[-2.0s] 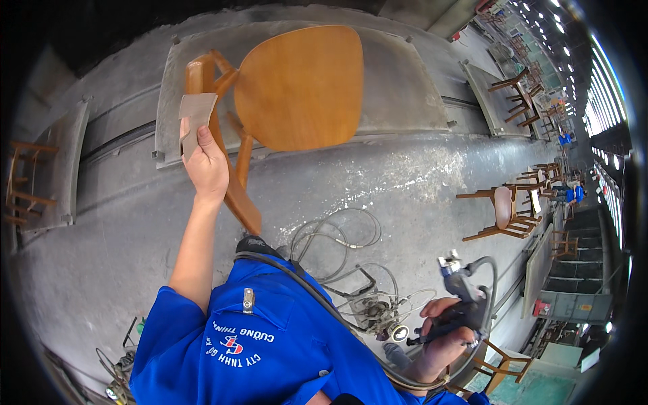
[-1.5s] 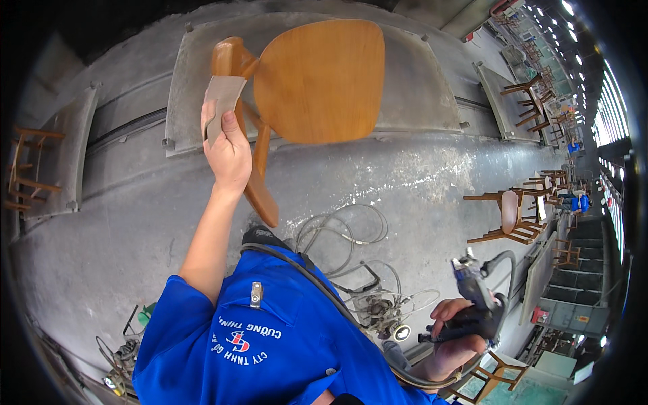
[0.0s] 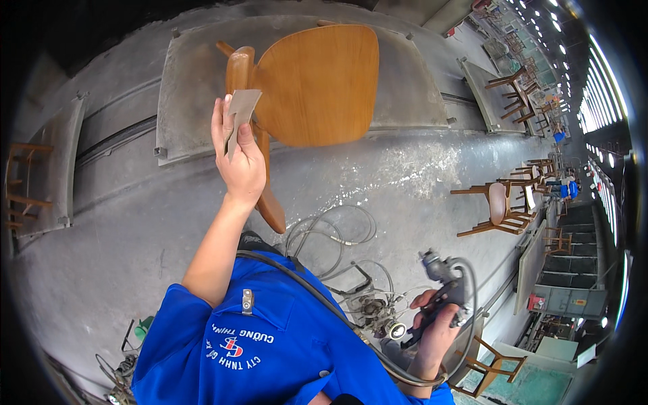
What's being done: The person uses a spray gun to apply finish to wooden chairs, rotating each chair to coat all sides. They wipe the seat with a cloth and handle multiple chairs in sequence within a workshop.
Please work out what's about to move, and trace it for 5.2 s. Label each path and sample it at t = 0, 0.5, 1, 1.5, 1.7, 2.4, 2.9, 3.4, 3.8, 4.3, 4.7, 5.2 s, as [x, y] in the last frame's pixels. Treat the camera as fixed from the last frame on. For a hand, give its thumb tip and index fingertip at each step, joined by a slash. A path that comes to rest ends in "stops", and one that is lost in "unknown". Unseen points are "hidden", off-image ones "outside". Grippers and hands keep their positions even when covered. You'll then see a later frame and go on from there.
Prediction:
honey-colored wooden chair: [299, 99] [308, 97] [320, 94] [332, 72] [335, 63] [320, 17] [312, 5] outside outside outside outside outside
metal spray gun with hose: [448, 289] [462, 279] [452, 289] [501, 232] [506, 220] [480, 124] [467, 85] [454, 61] [467, 73] [481, 72] [504, 43] outside
notched color sample card: [242, 113] [250, 106] [256, 92] [251, 72] [262, 54] outside outside outside outside outside outside [369, 50]
left hand: [245, 123]/[237, 100] [256, 115]/[246, 92] [264, 101]/[259, 82] [264, 80]/[261, 65] [274, 62]/[261, 36] outside outside outside outside outside outside [351, 49]/[355, 28]
right hand: [457, 304]/[435, 292] [469, 294]/[449, 280] [463, 294]/[443, 291] [513, 250]/[481, 237] [517, 247]/[482, 227] [494, 132]/[467, 137] [481, 80]/[460, 89] [469, 57]/[449, 64] [478, 72]/[460, 77] [493, 70]/[477, 74] [516, 43]/[496, 45] outside/[452, 9]

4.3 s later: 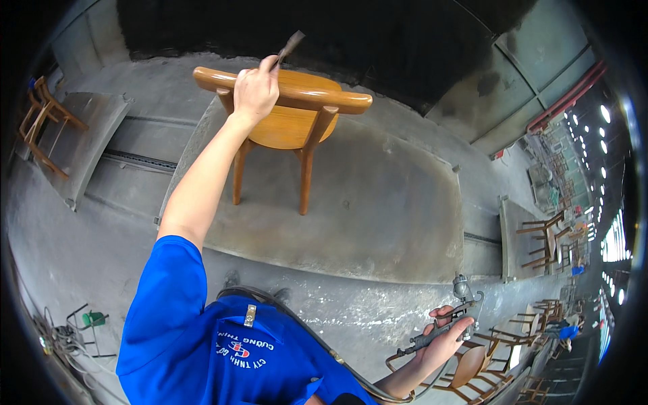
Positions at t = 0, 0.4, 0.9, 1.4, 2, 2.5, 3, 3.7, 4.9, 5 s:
honey-colored wooden chair: [283, 119] [257, 130] [226, 175] [235, 194] [242, 201] [241, 197] [239, 192] [234, 161] [386, 144] [381, 136]
metal spray gun with hose: [458, 312] [496, 328] [337, 320] outside outside outside outside outside [441, 320] [443, 312]
notched color sample card: [289, 48] [270, 129] [231, 299] [240, 341] [240, 364] [245, 367] [246, 371] [271, 277] [367, 136] [340, 113]
left hand: [281, 68]/[281, 59] [242, 148]/[246, 122] [223, 282]/[223, 264] [228, 323]/[238, 313] [228, 340]/[242, 340] [233, 347]/[246, 344] [235, 351]/[249, 347] [243, 265]/[253, 242] [355, 131]/[373, 116] [347, 103]/[362, 90]
right hand: [475, 317]/[452, 309] [509, 348]/[484, 318] [326, 380]/[331, 338] outside outside outside outside outside [453, 327]/[433, 323] [455, 319]/[433, 313]

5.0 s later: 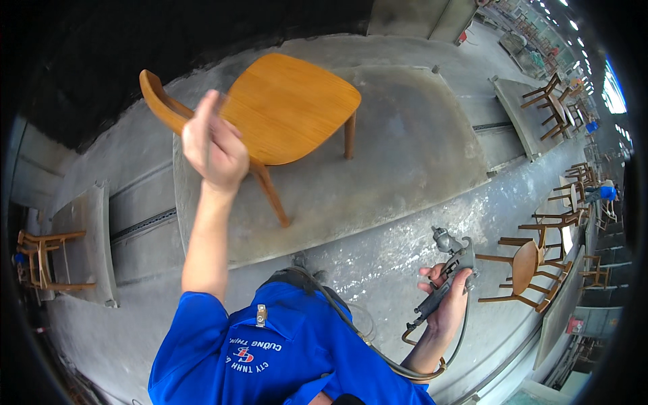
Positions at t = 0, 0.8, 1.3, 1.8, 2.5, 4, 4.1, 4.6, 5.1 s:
honey-colored wooden chair: [271, 119] [243, 86] [261, 85] [257, 90] [239, 77] [216, 81] [210, 90] [205, 103] [323, 70]
metal spray gun with hose: [454, 263] [441, 228] [482, 150] [474, 173] [438, 203] [356, 176] [357, 177] [349, 166] [386, 248]
notched color sample card: [211, 132] [101, 44] [94, 52] [90, 53] [101, 38] [72, 50] [65, 46] hidden hidden
left hand: [212, 115]/[215, 92] [110, 49]/[123, 55] [105, 58]/[118, 63] [98, 59]/[119, 64] [108, 41]/[112, 44] [74, 51]/[82, 50] [71, 54]/[79, 48] [56, 71]/[66, 70] [178, 23]/[185, 35]
right hand: [469, 270]/[444, 266] [457, 231]/[434, 240] [504, 156]/[471, 166] [486, 173]/[469, 192] [459, 232]/[432, 197] [358, 180]/[349, 187] [367, 176]/[351, 188] [361, 160]/[348, 183] [382, 250]/[375, 245]

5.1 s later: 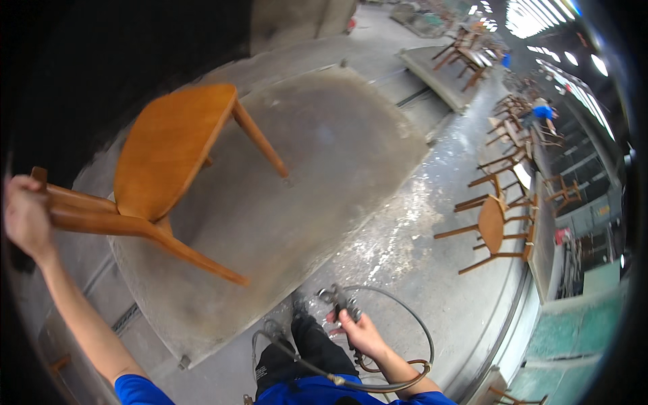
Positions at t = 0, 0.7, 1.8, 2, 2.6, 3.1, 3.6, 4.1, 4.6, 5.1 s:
honey-colored wooden chair: [164, 172] [284, 302] [362, 306] [362, 306] [263, 194] [215, 219] [214, 186] stops
metal spray gun with hose: [344, 307] [392, 363] [522, 349] [495, 351] [463, 331] [471, 340] [458, 327] [456, 318] [452, 243] [463, 192]
notched color sample card: hidden [151, 196] hidden hidden [97, 117] [128, 134] [181, 332] [216, 356] [324, 330] [385, 303]
right hand: [340, 313]/[331, 307] [400, 370]/[397, 348] [536, 364]/[503, 356] [514, 368]/[496, 328] [480, 348]/[463, 323] [492, 349]/[461, 336] [474, 332]/[451, 328] [470, 316]/[452, 318] [469, 240]/[448, 251] [477, 185]/[461, 200]

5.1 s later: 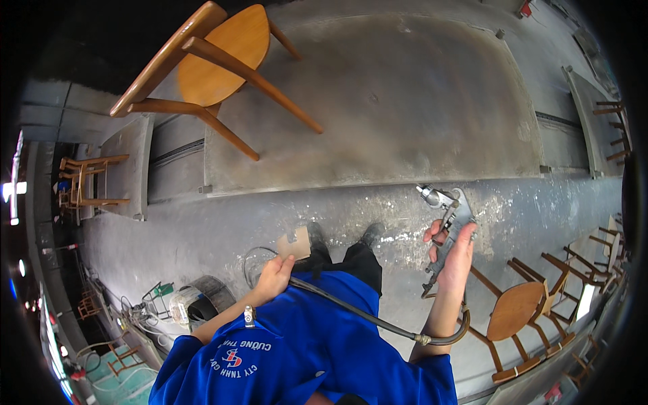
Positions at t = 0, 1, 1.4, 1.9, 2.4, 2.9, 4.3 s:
metal spray gun with hose: [452, 215] [370, 177] [319, 192] [223, 239] [160, 279] [183, 264] hidden
notched color sample card: [295, 244] [250, 257] [215, 253] [161, 238] [157, 235] [143, 246] [150, 268]
left hand: [290, 260]/[291, 263] [255, 271]/[262, 284] [217, 264]/[225, 276] [162, 246]/[169, 259] [157, 243]/[165, 253] [143, 253]/[151, 265] [148, 275]/[155, 285]
right hand: [476, 223]/[445, 223] [411, 209]/[371, 181] [318, 191]/[320, 196] [225, 249]/[218, 228] [179, 298]/[144, 276] [188, 273]/[178, 253] unknown

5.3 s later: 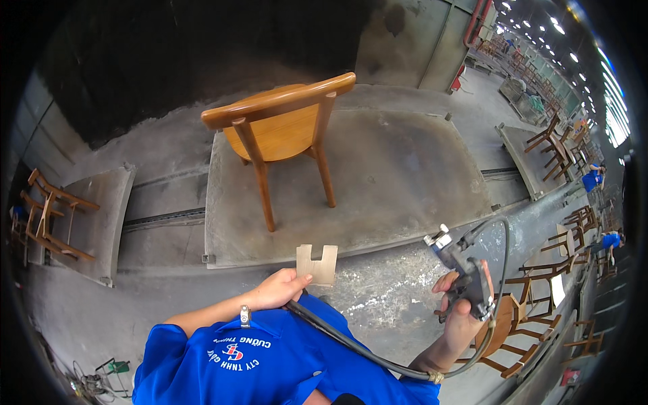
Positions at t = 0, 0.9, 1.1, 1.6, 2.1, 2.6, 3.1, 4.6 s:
metal spray gun with hose: [466, 275] [488, 263] [479, 271] [392, 278] [406, 340] [428, 402] [454, 399] [478, 356]
notched color sample card: [317, 265] [266, 237] [222, 239] [231, 219] [327, 234] [438, 311] [507, 328] [507, 328]
left hand: [312, 276]/[299, 295] [263, 245]/[272, 254] [221, 244]/[229, 247] [231, 227]/[238, 231] [318, 240]/[318, 243] [425, 311]/[425, 313] [487, 331]/[480, 334] [427, 334]/[425, 338]
right hand: [462, 314]/[485, 258] [501, 291]/[478, 265] [485, 293]/[470, 266] [394, 276]/[385, 282] [409, 339]/[399, 339] [430, 401]/[426, 400] [457, 399]/[449, 396] [479, 357]/[471, 363]

